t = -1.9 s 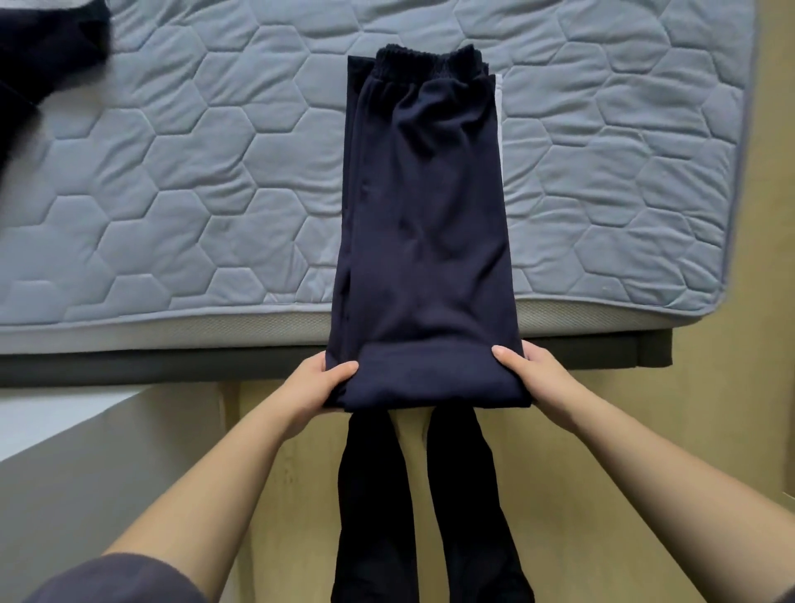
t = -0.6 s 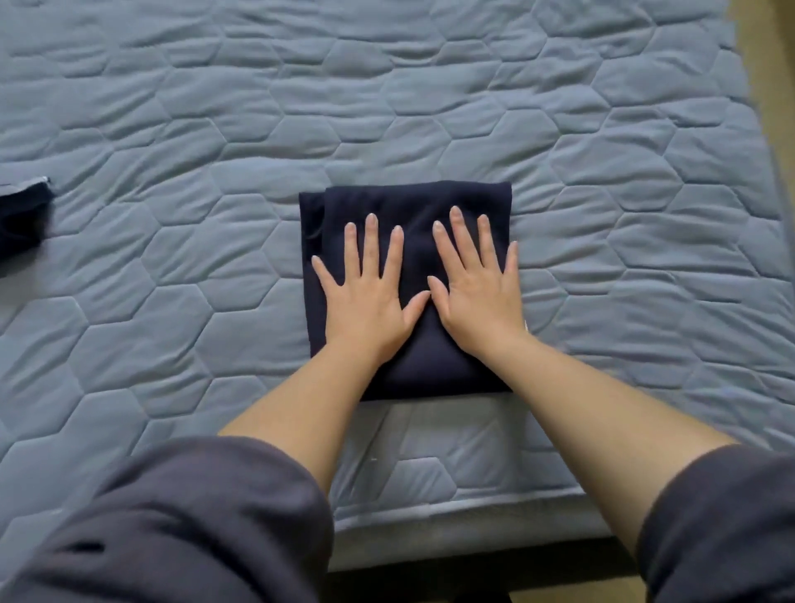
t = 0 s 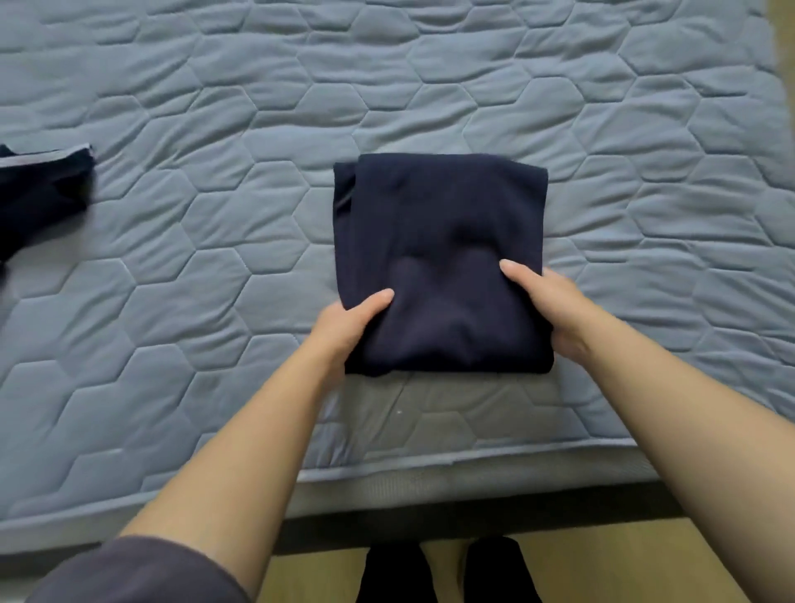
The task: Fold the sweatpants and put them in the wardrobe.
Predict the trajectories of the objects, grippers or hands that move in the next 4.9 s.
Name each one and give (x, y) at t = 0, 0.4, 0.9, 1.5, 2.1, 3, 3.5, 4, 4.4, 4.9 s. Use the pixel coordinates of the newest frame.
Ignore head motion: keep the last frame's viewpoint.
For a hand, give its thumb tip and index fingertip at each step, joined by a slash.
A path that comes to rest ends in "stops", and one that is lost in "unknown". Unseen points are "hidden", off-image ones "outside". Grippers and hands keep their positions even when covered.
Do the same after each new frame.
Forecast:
navy sweatpants with a single white stripe: (442, 264) (497, 549) hidden hidden hidden hidden hidden hidden hidden hidden
left hand: (395, 288)/(383, 295) (298, 531)/(319, 532) unknown
right hand: (495, 264)/(491, 266) (638, 443)/(603, 473) unknown

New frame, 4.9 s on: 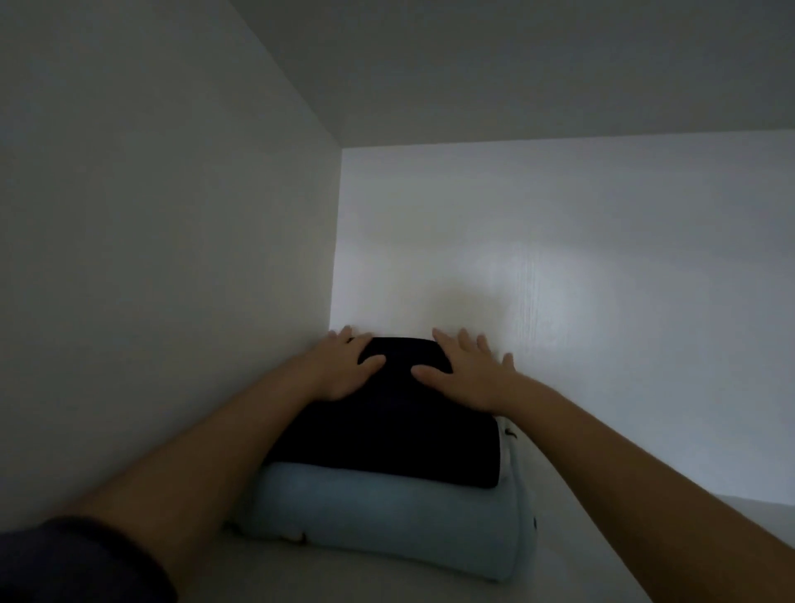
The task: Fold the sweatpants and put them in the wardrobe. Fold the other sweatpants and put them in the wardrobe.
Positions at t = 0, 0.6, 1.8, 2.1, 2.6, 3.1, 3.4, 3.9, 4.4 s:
left hand: (381, 355)/(367, 332) (409, 382)/(402, 353) unknown
right hand: (413, 366)/(434, 326) (408, 386)/(429, 359) unknown

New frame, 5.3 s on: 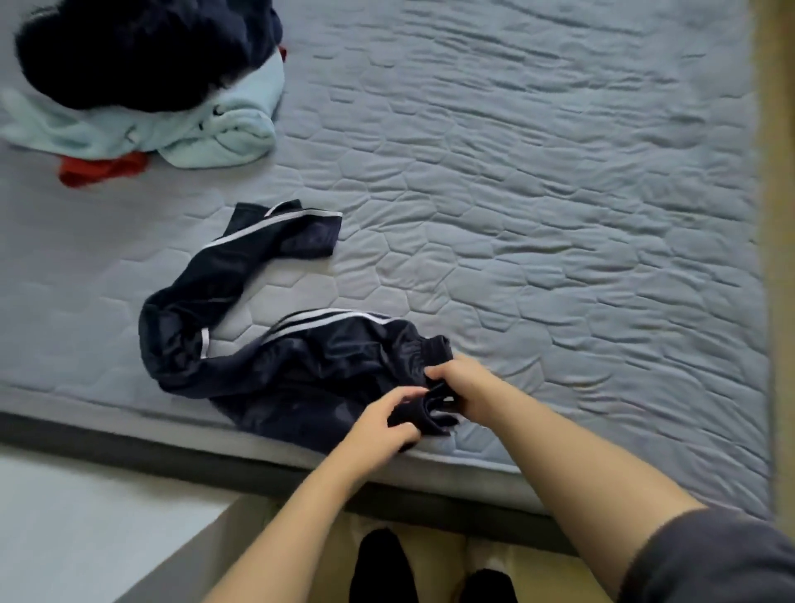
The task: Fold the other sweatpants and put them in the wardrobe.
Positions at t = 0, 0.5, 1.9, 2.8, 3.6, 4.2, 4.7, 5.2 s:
shiny navy sweatpants with double white stripes: (280, 367) outside hidden hidden hidden hidden hidden hidden
left hand: (418, 428)/(431, 397) (697, 421)/outside unknown
right hand: (423, 375)/(418, 372) outside/(789, 489) unknown

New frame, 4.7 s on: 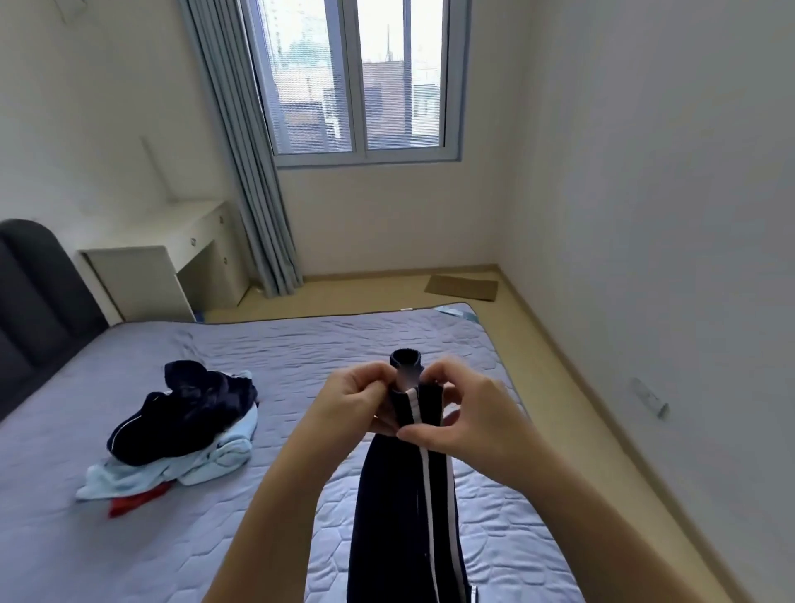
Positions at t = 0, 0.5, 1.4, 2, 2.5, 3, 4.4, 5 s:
shiny navy sweatpants with double white stripes: (404, 504) (430, 479) (409, 387) (414, 382) (396, 255) (430, 161) (409, 296) (437, 546)
left hand: (377, 387)/(406, 394) (395, 396)/(402, 378) (366, 292)/(362, 280) (374, 289)/(394, 249) (352, 38)/(355, 28) outside (370, 264)/(381, 267) (405, 525)/(414, 516)
right hand: (395, 430)/(415, 388) (457, 392)/(450, 371) (458, 309)/(444, 312) (458, 319)/(449, 329) (465, 55)/(468, 77) outside (448, 275)/(444, 274) (481, 519)/(474, 519)

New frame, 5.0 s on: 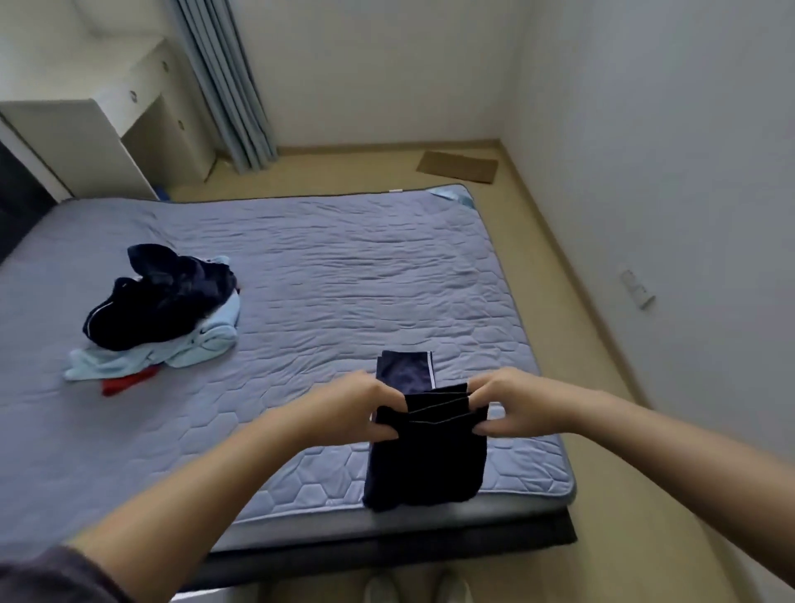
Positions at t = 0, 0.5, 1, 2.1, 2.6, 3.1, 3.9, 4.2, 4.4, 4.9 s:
shiny navy sweatpants with double white stripes: (425, 450) (407, 431) (402, 432) (403, 442) (405, 443) (408, 445) (408, 442) (411, 466) (415, 485) (409, 421)
left hand: (392, 430)/(402, 421) (383, 388)/(376, 367) (385, 418)/(373, 399) (377, 517)/(373, 518) (365, 495)/(362, 498) (369, 455)/(368, 456) (382, 503)/(380, 498) (382, 532)/(381, 530) (382, 544)/(374, 542) (364, 403)/(373, 401)
right hand: (473, 425)/(465, 423) (436, 388)/(437, 361) (423, 417)/(436, 408) (441, 514)/(451, 519) (442, 494)/(450, 502) (443, 455)/(447, 461) (441, 496)/(440, 498) (452, 526)/(454, 536) (465, 535)/(463, 535) (451, 389)/(439, 396)

